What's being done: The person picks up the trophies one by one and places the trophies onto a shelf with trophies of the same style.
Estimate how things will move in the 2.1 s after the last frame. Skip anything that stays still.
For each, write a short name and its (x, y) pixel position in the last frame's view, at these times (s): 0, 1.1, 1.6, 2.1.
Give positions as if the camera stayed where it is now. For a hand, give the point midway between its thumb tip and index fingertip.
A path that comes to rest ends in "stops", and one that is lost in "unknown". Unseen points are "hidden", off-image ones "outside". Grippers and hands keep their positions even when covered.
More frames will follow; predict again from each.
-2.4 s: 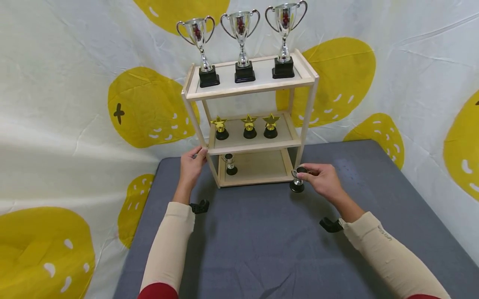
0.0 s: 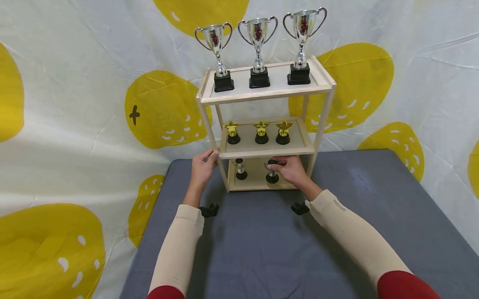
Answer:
right hand: (274, 162) (268, 153) (266, 157) (267, 157)

